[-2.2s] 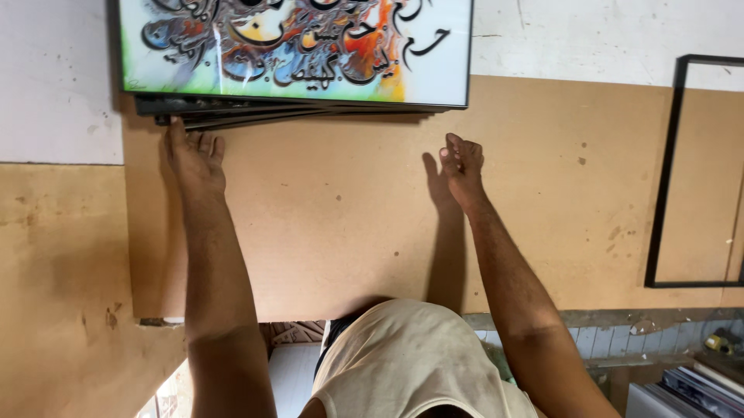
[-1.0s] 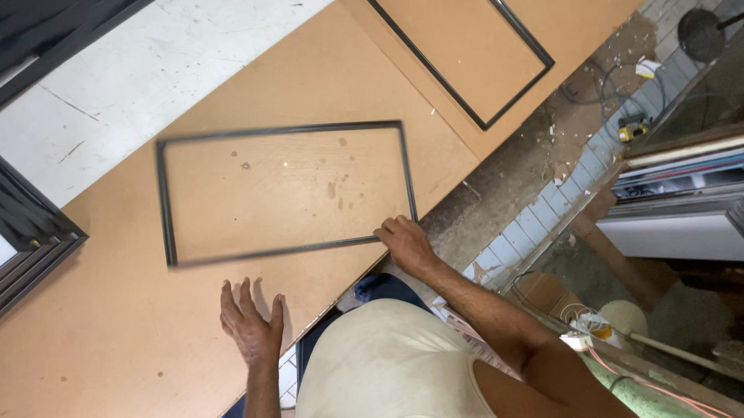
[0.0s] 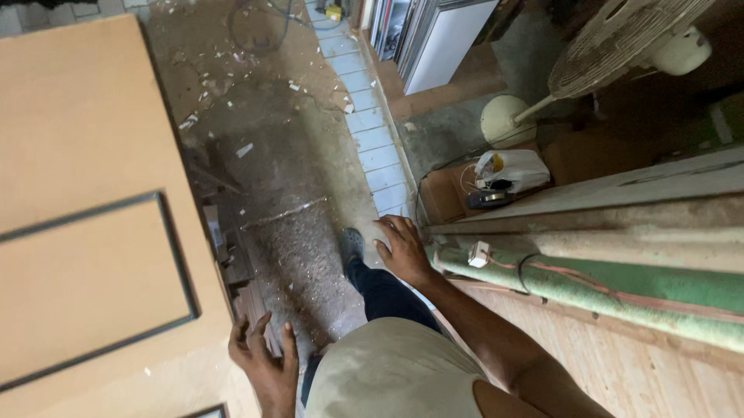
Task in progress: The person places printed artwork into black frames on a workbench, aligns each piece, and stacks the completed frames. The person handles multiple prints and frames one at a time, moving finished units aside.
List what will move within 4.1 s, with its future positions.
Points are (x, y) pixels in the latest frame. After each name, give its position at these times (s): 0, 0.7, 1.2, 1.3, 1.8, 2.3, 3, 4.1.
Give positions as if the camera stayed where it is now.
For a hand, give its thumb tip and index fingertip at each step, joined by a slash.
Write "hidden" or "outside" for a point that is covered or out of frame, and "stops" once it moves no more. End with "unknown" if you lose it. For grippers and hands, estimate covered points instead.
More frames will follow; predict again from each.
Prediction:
sunset ship print: hidden hidden hidden hidden hidden hidden outside (455, 23)
left hand: (288, 328)/(268, 315) (341, 122)/(331, 122) (414, 14)/(398, 26) (424, 4)/(407, 17) outside outside outside (437, 27)/(442, 45)
right hand: (377, 244)/(376, 221) (451, 114)/(461, 101) outside outside outside outside outside outside/(438, 13)

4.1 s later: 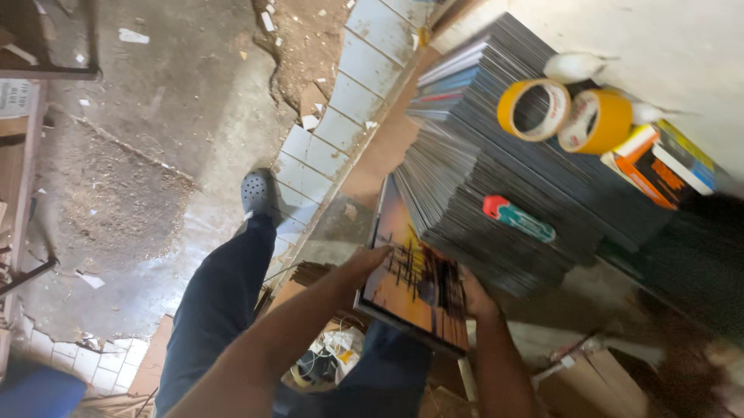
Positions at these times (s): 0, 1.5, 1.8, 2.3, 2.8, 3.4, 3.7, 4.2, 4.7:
sunset ship print: (416, 273) outside hidden outside outside outside outside outside outside
left hand: (406, 236)/(406, 244) outside outside outside outside outside outside outside outside
right hand: (447, 231)/(409, 239) outside unknown

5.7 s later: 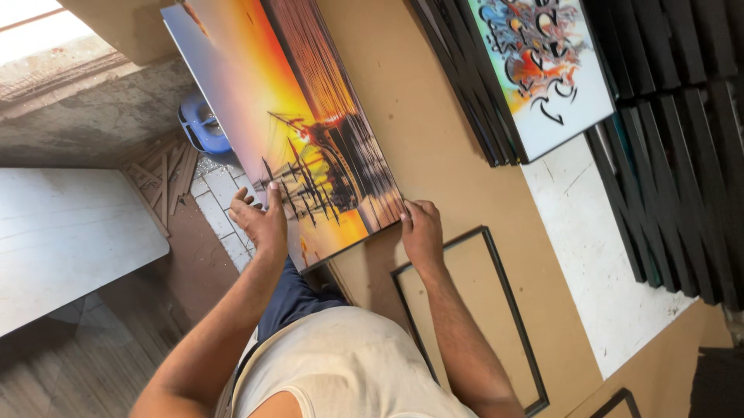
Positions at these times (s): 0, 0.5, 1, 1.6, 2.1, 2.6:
sunset ship print: (296, 122) (304, 152) (297, 133) (383, 174) (467, 345) (475, 345)
left hand: (277, 185)/(249, 190) (315, 277)/(291, 260) (309, 269)/(294, 264) (363, 245)/(365, 245) (397, 254)/(406, 235) (405, 274)/(419, 254)
right hand: (403, 215)/(406, 203) (389, 227)/(401, 207) (388, 228)/(398, 216) (437, 276)/(434, 256) outside outside

